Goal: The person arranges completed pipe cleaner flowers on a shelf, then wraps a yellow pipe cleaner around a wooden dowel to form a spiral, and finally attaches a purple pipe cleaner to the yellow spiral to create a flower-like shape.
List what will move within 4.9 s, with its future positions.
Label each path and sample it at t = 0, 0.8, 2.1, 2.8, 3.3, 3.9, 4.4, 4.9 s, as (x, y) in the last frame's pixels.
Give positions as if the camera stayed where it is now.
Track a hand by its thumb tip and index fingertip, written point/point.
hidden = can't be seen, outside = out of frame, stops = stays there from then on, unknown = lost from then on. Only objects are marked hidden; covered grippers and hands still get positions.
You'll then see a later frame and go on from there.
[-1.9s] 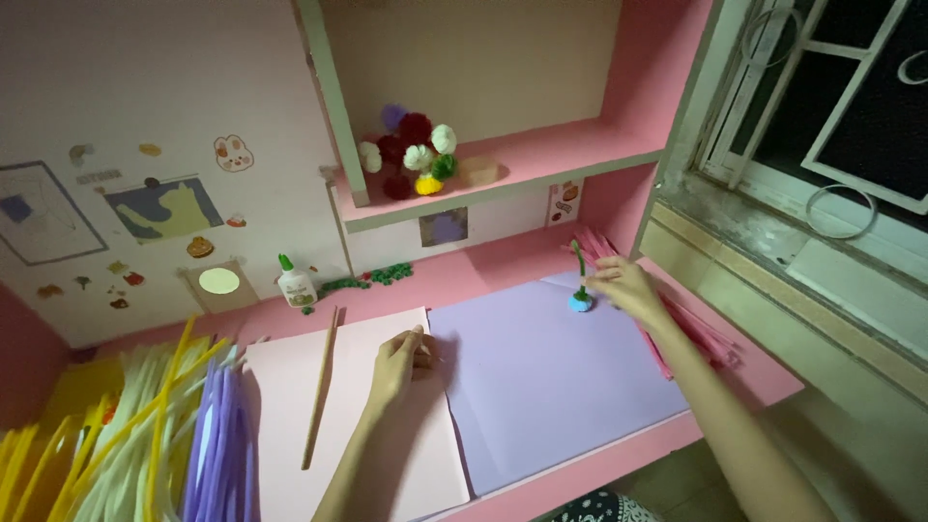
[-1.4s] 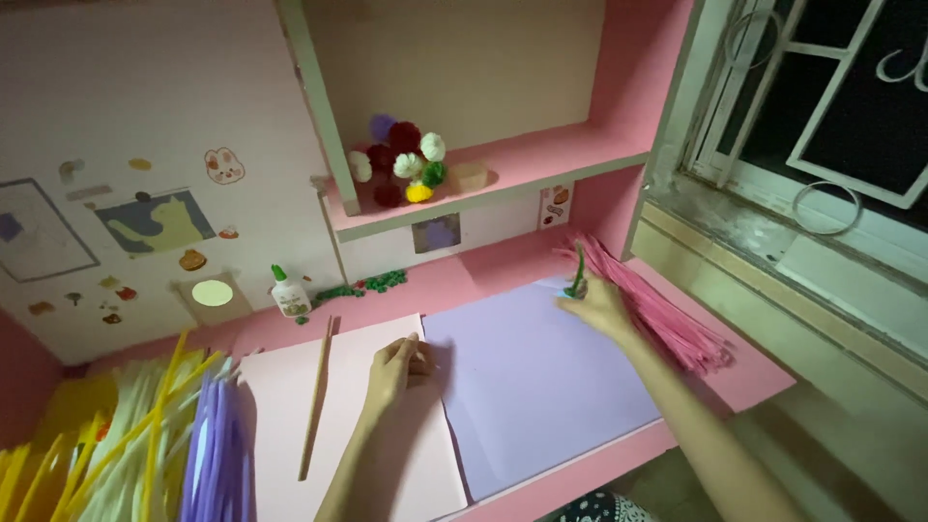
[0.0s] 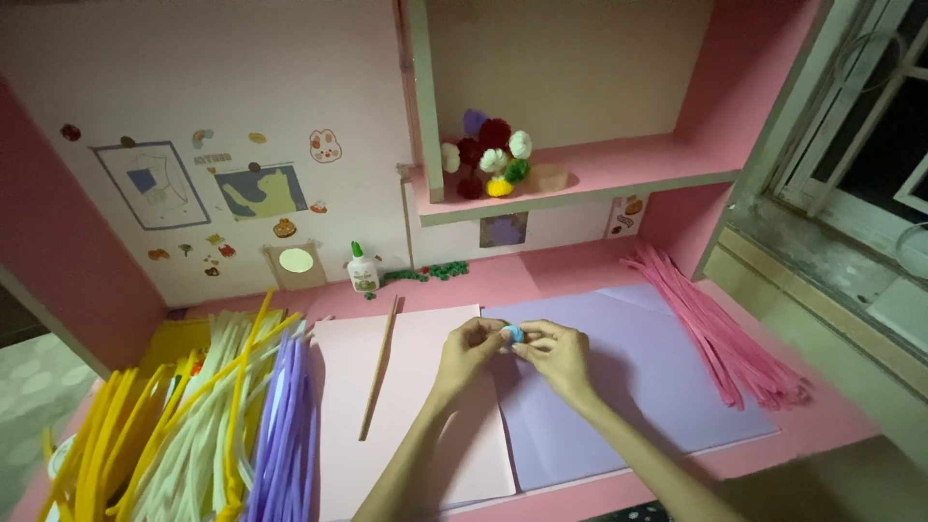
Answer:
blue pipe cleaner flower with green stem: (513, 335) (512, 335) (598, 165) (607, 150) stops
multicolored pipe cleaner flower bouquet: (487, 157) (487, 157) (487, 157) (487, 157) (483, 156) (521, 187) (479, 339) (508, 327)
left hand: (513, 332)/(512, 326) (513, 333)/(511, 333) (515, 346)/(508, 329) (513, 345)/(510, 337) (517, 345)/(514, 340) (508, 320)/(539, 332) (448, 343)/(468, 307) (464, 306)/(518, 317)
right hand: (514, 350)/(519, 328) (513, 350)/(508, 328) (599, 157)/(599, 154) (557, 119)/(584, 97) (491, 179)/(490, 130) (542, 204)/(540, 170) (531, 355)/(506, 326) (517, 299)/(517, 298)

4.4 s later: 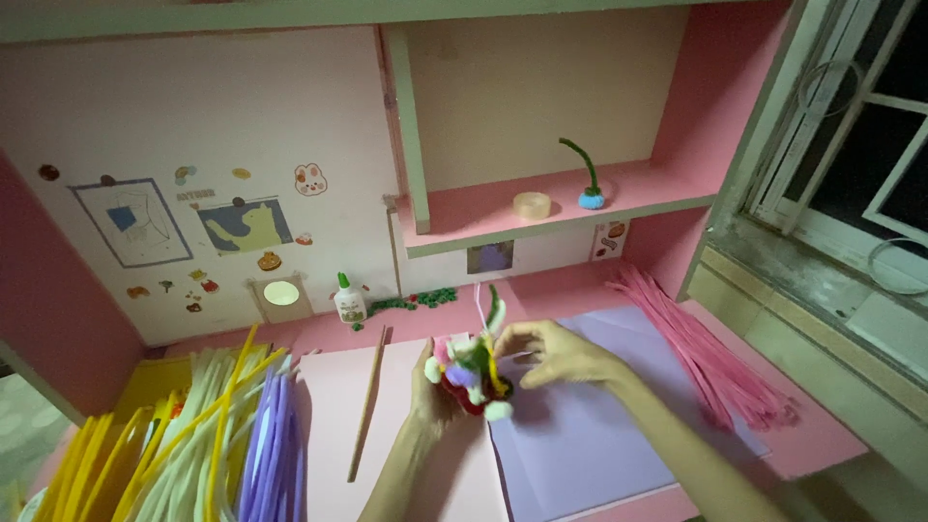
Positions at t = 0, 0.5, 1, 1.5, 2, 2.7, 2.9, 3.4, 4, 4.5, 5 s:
blue pipe cleaner flower with green stem: (592, 191) (592, 191) (592, 191) (592, 191) (592, 191) (592, 191) (592, 191) (592, 191) (590, 189) (533, 189) (546, 186)
multicolored pipe cleaner flower bouquet: (471, 371) (500, 358) (533, 273) (473, 171) (464, 188) (474, 183) (467, 200) stops
left hand: (439, 377)/(459, 340) (455, 337)/(509, 346) (460, 342)/(504, 351) (467, 339)/(511, 358) (467, 341)/(511, 359) (472, 343)/(511, 362) (475, 345)/(510, 364) (474, 345)/(508, 364) (488, 354)/(507, 364) stops
right hand: (524, 386)/(498, 357) (507, 328)/(507, 328) (534, 231)/(528, 231) (455, 145)/(468, 125) (474, 155)/(479, 151) (479, 154)/(485, 162) (468, 172)/(466, 182) (529, 121)/(530, 112) (577, 205)/(579, 192) (518, 182)/(540, 171) (535, 179)/(551, 167)

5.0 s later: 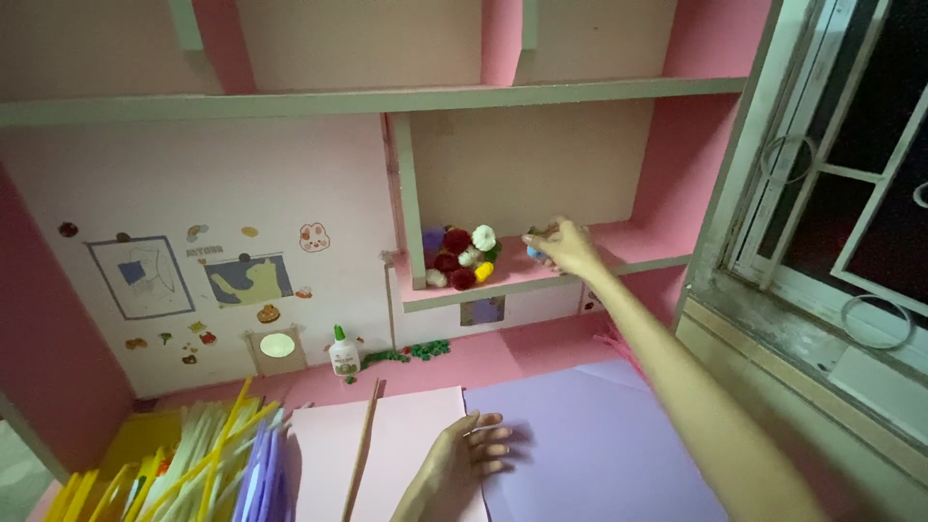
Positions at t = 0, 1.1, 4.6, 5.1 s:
blue pipe cleaner flower with green stem: (535, 248) (514, 270) stops
left hand: (480, 411)/(498, 421) (479, 410)/(498, 421) (275, 479)/(252, 476) outside
right hand: (525, 240)/(540, 230) (562, 249)/(540, 244) unknown

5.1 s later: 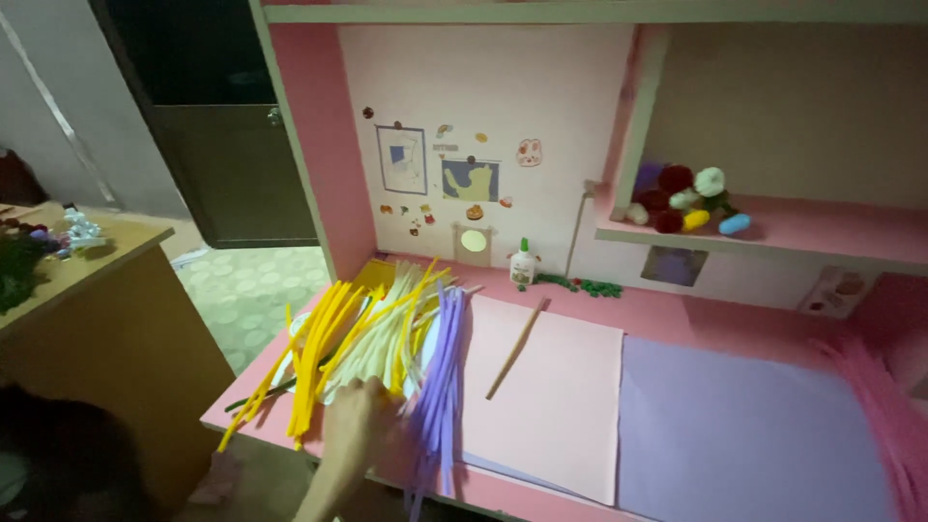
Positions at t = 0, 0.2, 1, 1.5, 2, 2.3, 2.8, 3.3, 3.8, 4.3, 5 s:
wooden dowel: (515, 349) (515, 349) (529, 334) (455, 358) (580, 352) (600, 360) (598, 357) (598, 366) (528, 325) (717, 509) (751, 463)
coiled yellow pipe cleaner: hidden (383, 364) (719, 437) (698, 409) (718, 375) (734, 382) (738, 384) (738, 385) (733, 385) (725, 368) (742, 351)
left hand: (404, 398)/(379, 398) (405, 363)/(393, 361) (541, 340)/(522, 333) (461, 374)/(448, 356) (567, 351)/(596, 347) (581, 361)/(615, 355) (574, 352)/(614, 354) (583, 364)/(608, 363) (536, 335)/(546, 335) outside (734, 484)/(760, 506)

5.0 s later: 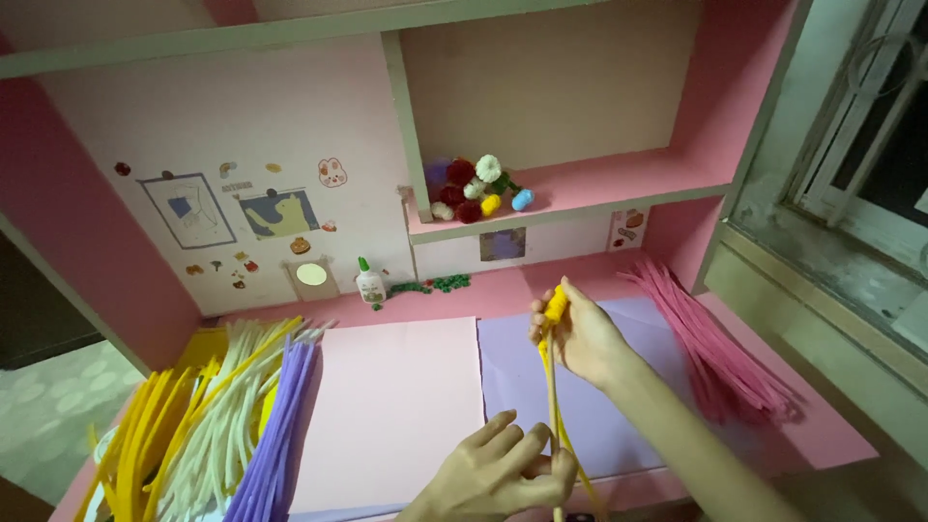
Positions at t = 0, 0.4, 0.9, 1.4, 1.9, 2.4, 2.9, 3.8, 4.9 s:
wooden dowel: (554, 421) (548, 421) (541, 419) (550, 427) (551, 424) (548, 407) (491, 368) (499, 356) (516, 399)
coiled yellow pipe cleaner: (554, 310) (552, 307) (543, 312) (552, 323) (543, 325) (524, 349) (476, 392) (492, 367) (493, 407)
left hand: (541, 447)/(561, 459) (526, 435)/(551, 453) (540, 402)/(551, 408) (547, 420)/(554, 415) (553, 426)/(555, 424) (538, 402)/(553, 394) (486, 368)/(487, 357) (493, 354)/(497, 364) (500, 398)/(491, 404)
right hand: (561, 278)/(549, 297) (557, 279)/(541, 289) (549, 286)/(532, 296) (555, 287)/(542, 310) (541, 283)/(525, 298) (517, 307)/(505, 327) (512, 379)/(513, 395) (524, 343)/(525, 356) (512, 393)/(521, 401)

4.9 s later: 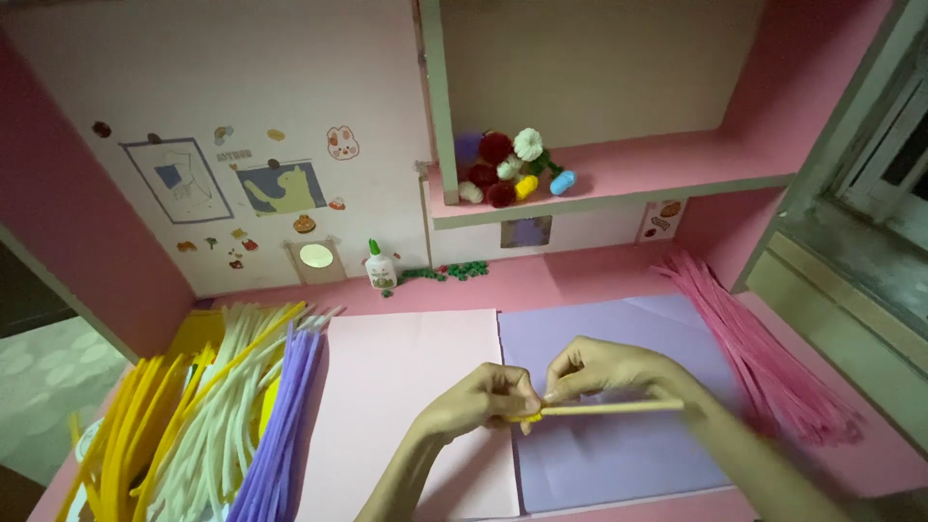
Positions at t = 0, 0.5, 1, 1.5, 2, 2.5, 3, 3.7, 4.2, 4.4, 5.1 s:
wooden dowel: (558, 410) (534, 376) (520, 351) (527, 368) (529, 363) (552, 413) (535, 387) (525, 358) (544, 408) (559, 443) (531, 360)
coiled yellow pipe cleaner: (529, 416) (536, 377) (510, 362) (505, 387) (507, 384) (527, 420) (532, 387) (507, 377) (539, 408) (543, 432) (525, 366)
left hand: (540, 408)/(529, 414) (517, 383)/(521, 380) (510, 354)/(510, 367) (513, 369)/(510, 380) (519, 367)/(513, 381) (537, 419)/(522, 429) (528, 399)/(528, 395) (515, 361)/(514, 372) (538, 418)/(525, 423) (543, 451)/(535, 447) (524, 367)/(516, 380)
right hand: (549, 401)/(558, 409) (536, 379)/(544, 383) (526, 364)/(523, 363) (522, 375)/(523, 375) (532, 370)/(527, 382) (540, 400)/(547, 405) (541, 380)/(551, 388) (533, 370)/(529, 377) (541, 407)/(558, 407) (549, 422)/(561, 417) (538, 378)/(535, 382)

